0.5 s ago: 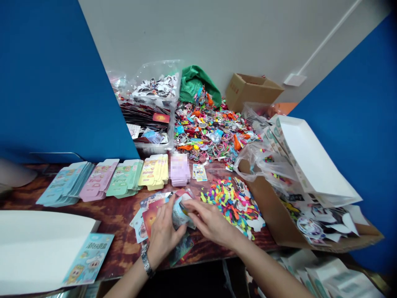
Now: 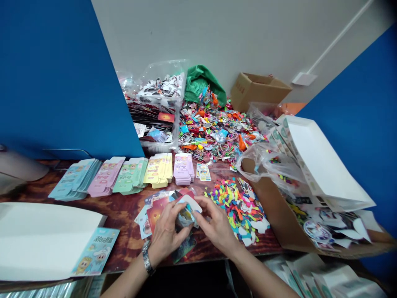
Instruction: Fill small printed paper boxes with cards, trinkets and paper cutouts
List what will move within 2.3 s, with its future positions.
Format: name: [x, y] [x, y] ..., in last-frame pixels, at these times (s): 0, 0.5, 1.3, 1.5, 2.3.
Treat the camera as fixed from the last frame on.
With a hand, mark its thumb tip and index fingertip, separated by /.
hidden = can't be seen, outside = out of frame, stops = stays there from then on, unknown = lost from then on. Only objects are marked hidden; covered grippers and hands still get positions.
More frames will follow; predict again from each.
small light-blue printed paper box: [186, 214] [184, 216] [184, 215] [184, 215] [146, 239]
left hand: [187, 222]/[185, 204] [187, 222]/[185, 201] [187, 224]/[178, 196] [187, 222]/[177, 194] [153, 242]/[135, 211]
right hand: [195, 211]/[192, 200] [192, 214]/[186, 208] [194, 211]/[189, 208] [194, 212]/[187, 209] [152, 267]/[149, 226]

